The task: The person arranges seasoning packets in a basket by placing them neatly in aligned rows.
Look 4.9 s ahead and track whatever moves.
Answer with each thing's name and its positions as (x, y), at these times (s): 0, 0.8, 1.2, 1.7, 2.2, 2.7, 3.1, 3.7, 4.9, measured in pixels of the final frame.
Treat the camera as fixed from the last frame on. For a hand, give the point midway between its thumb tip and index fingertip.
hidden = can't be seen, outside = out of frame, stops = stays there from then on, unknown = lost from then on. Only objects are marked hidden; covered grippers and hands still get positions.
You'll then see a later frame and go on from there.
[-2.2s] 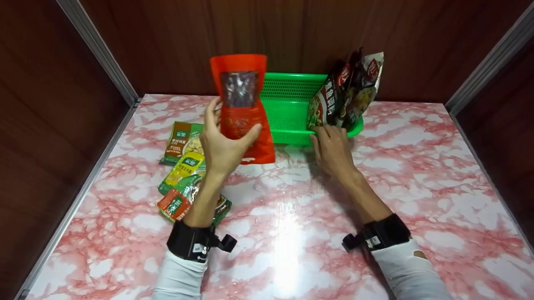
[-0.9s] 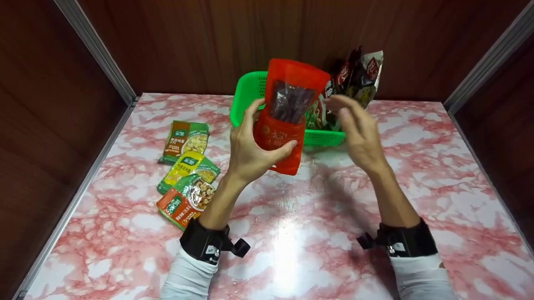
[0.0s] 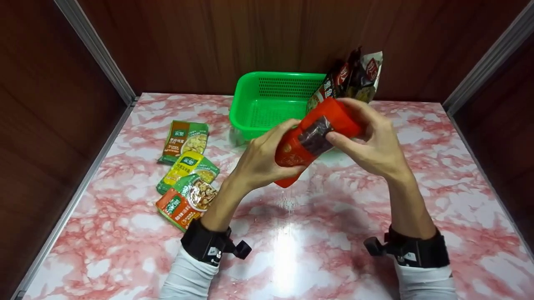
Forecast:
red dried chili pouch: (310, 142) (310, 139) (310, 123) (303, 121) (301, 121) (297, 128) (299, 145) (297, 149) (288, 110)
left hand: (306, 141) (303, 138) (273, 112) (283, 118) (282, 125) (277, 126) (287, 143) (289, 147) (291, 122)
right hand: (336, 116) (335, 121) (351, 107) (349, 105) (346, 107) (350, 102) (325, 135) (321, 161) (293, 143)

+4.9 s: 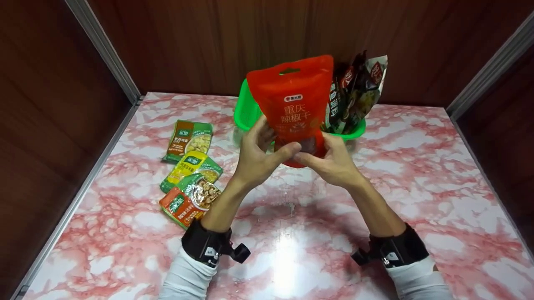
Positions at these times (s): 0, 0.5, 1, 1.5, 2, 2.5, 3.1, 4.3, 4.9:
red dried chili pouch: (294, 112) (291, 115) (292, 117) (300, 126) (314, 143) (316, 148) (316, 150) (358, 116) (359, 112)
left hand: (296, 123) (300, 129) (298, 131) (302, 136) (311, 152) (312, 158) (311, 159) (293, 130) (288, 133)
right hand: (297, 145) (292, 148) (292, 150) (309, 134) (328, 130) (331, 137) (333, 142) (384, 106) (388, 102)

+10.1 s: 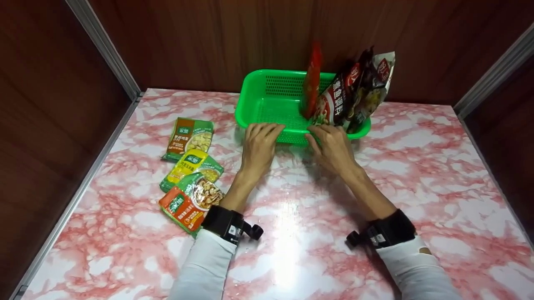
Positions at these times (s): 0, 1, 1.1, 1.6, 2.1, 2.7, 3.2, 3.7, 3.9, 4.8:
orange and green soup mix packet: (194, 202) (194, 202) (194, 202) (194, 202) (200, 209) (205, 210) (222, 208) (257, 193) (273, 186) (296, 174)
left hand: (285, 127) (273, 147) (265, 152) (219, 179) (204, 182) (199, 178) (224, 176) (261, 170) (277, 162) (305, 151)
right hand: (309, 129) (310, 129) (310, 129) (309, 129) (310, 129) (309, 129) (310, 129) (310, 129) (310, 129) (317, 119)

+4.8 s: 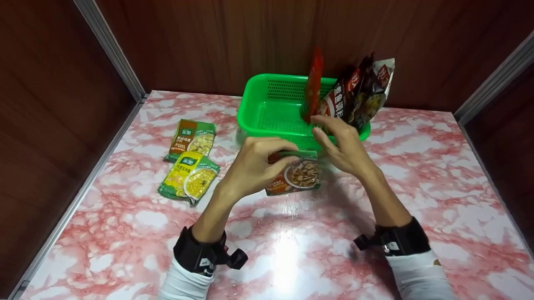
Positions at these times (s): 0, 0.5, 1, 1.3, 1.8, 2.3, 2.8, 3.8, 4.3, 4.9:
orange and green soup mix packet: (292, 172) (288, 171) (292, 171) (290, 172) (292, 168) (310, 141) (316, 132) (315, 146) (315, 143) (336, 124)
left hand: (304, 154) (302, 153) (305, 156) (305, 155) (304, 147) (306, 136) (312, 150) (307, 163) (307, 152) (285, 124)
right hand: (317, 122) (308, 150) (302, 164) (303, 167) (307, 161) (334, 139) (337, 131) (341, 152) (347, 148) (362, 137)

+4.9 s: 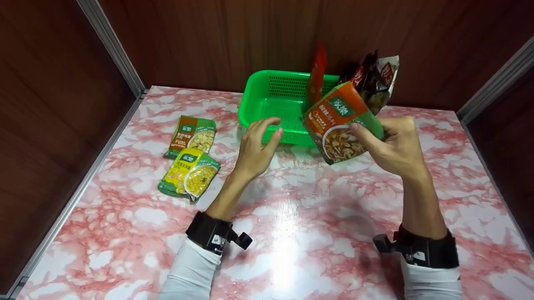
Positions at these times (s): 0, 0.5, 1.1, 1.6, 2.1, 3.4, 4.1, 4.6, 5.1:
orange and green soup mix packet: (341, 122) (340, 122) (341, 119) (347, 103) (337, 93) (308, 108) stops
right hand: (365, 136) (364, 136) (365, 133) (365, 117) (349, 96) (316, 111) (318, 111) (320, 112) (322, 129)

